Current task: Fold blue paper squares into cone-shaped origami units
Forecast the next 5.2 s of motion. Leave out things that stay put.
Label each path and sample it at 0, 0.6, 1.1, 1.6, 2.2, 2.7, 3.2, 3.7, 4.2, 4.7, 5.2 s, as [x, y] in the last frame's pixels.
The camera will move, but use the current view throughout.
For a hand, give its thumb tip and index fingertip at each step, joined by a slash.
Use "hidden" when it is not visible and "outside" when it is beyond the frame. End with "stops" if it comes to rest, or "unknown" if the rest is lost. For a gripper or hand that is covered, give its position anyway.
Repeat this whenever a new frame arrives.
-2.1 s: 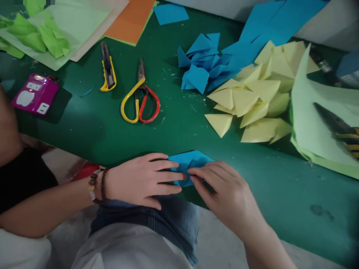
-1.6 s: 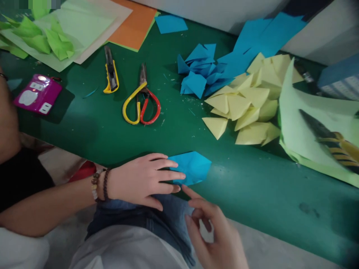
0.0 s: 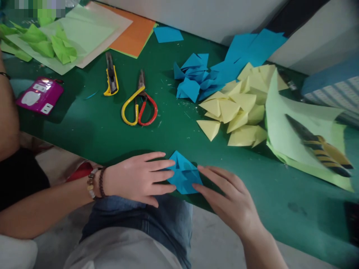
left hand: [159, 206]/[171, 187] [167, 205]/[174, 187] [167, 204]/[184, 192] [166, 204]/[181, 191] [166, 205]/[179, 189] [167, 207]/[178, 189] [167, 207]/[179, 190] [165, 208]/[177, 190] [164, 207]/[178, 190] [166, 208]/[186, 178] [167, 207]/[185, 178]
right hand: [203, 187]/[194, 186] [194, 178]/[188, 168] [196, 174]/[190, 164] [193, 175]/[190, 164] [193, 173]/[190, 161] [194, 173]/[188, 161] [193, 173]/[187, 163] [193, 204]/[191, 199] [211, 187]/[211, 185] [192, 186]/[189, 193] [190, 189]/[188, 196]

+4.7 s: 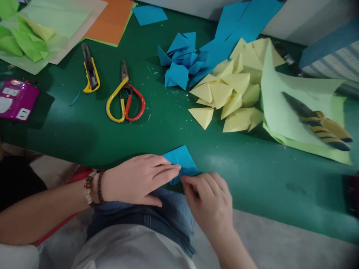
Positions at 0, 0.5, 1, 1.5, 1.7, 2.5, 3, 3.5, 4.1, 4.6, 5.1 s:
blue origami paper piece: [181, 163] [180, 163] [175, 166] [175, 151] [185, 121] [198, 103] [194, 98] [195, 95] [194, 100] [196, 99] [198, 103]
left hand: [163, 204]/[180, 171] [163, 202]/[179, 171] [166, 194]/[177, 178] [175, 139]/[177, 117] [195, 93]/[192, 75] [181, 110]/[201, 78] [186, 78]/[190, 72] [191, 83]/[188, 89] [185, 70]/[196, 79] [192, 90]/[189, 82] [192, 93]/[193, 92]
right hand: [187, 178]/[184, 186] [185, 182]/[183, 189] [189, 176]/[187, 170] [198, 150]/[190, 155] [227, 107]/[217, 117] [207, 95]/[208, 87] [196, 108]/[195, 93] [210, 93]/[209, 83] [215, 108]/[193, 96] [217, 100]/[214, 90] [223, 103]/[210, 100]

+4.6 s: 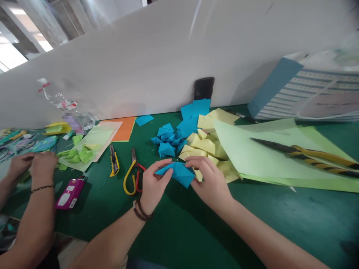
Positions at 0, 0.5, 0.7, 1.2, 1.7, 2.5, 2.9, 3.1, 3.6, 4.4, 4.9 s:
blue origami paper piece: [178, 173] [180, 175] [182, 177] [183, 183] [181, 175] [185, 173] [185, 171] [187, 173] [179, 174] [182, 182] [182, 185]
left hand: [173, 168]/[172, 161] [175, 169]/[176, 167] [175, 170]/[177, 170] [173, 172]/[176, 174] [174, 171]/[175, 162] [184, 184]/[176, 157] [178, 175]/[177, 159] [184, 181]/[180, 161] [174, 172]/[174, 159] [175, 175]/[179, 163] [176, 179]/[180, 166]
right hand: [192, 170]/[185, 167] [196, 172]/[184, 175] [196, 173]/[183, 177] [192, 177]/[182, 183] [199, 172]/[188, 171] [192, 171]/[187, 165] [187, 170]/[184, 163] [186, 170]/[183, 163] [182, 172]/[179, 163] [186, 170]/[180, 169] [182, 173]/[177, 171]

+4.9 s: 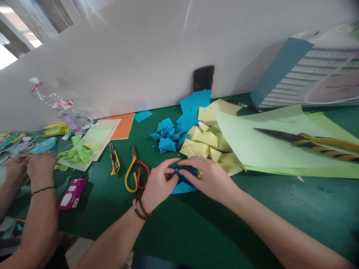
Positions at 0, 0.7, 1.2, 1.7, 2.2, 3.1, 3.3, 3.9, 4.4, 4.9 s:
blue origami paper piece: [184, 180] [183, 176] [183, 175] [180, 174] [182, 175] [181, 179] [181, 179] [182, 178] [176, 169] [179, 172]
left hand: [178, 174]/[181, 161] [176, 168]/[177, 166] [178, 167]/[175, 169] [175, 165]/[172, 165] [180, 170]/[175, 167] [177, 171]/[178, 168] [178, 172]/[180, 169] [180, 171]/[181, 172] [171, 166]/[167, 166] [175, 171]/[172, 168]
right hand: [183, 168]/[178, 166] [185, 166]/[182, 158] [184, 164]/[183, 163] [184, 163]/[178, 160] [185, 165]/[183, 163] [182, 170]/[178, 168] [185, 171]/[182, 169] [187, 169]/[185, 171] [188, 169]/[178, 156] [187, 170]/[179, 161]

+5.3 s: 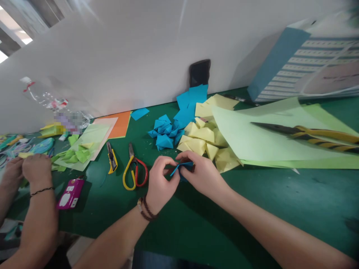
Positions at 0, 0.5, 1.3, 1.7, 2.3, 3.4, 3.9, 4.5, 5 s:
blue origami paper piece: [181, 169] [171, 167] [173, 167] [176, 158] [172, 169] [178, 157] [203, 137] [213, 132] [180, 156]
left hand: [175, 171]/[177, 167] [170, 164]/[172, 159] [168, 166]/[178, 157] [178, 167]/[169, 144] [161, 164]/[172, 157] [172, 165]/[172, 151] [164, 147]/[160, 137] [169, 141]/[164, 139] [174, 150]/[178, 149]
right hand: [184, 167]/[176, 161] [181, 166]/[170, 156] [181, 166]/[173, 168] [189, 154]/[186, 156] [174, 165]/[173, 151] [182, 159]/[181, 140] [209, 135]/[211, 123] [222, 128]/[221, 120] [190, 164]/[179, 163]

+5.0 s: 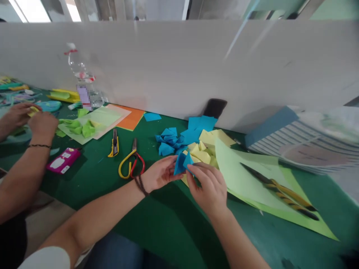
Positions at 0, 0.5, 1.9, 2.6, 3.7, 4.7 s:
blue origami paper piece: [182, 163] [180, 165] [185, 169] [180, 169] [179, 173] [178, 173]
left hand: [179, 157]/[181, 158] [183, 160]/[184, 160] [181, 172]/[184, 162] [176, 166]/[185, 163] [177, 169]/[183, 169] [177, 172]/[180, 168]
right hand: [188, 172]/[183, 167] [187, 171]/[187, 165] [190, 166]/[194, 158] [188, 168]/[188, 164] [188, 172]/[183, 169] [182, 170]/[182, 168]

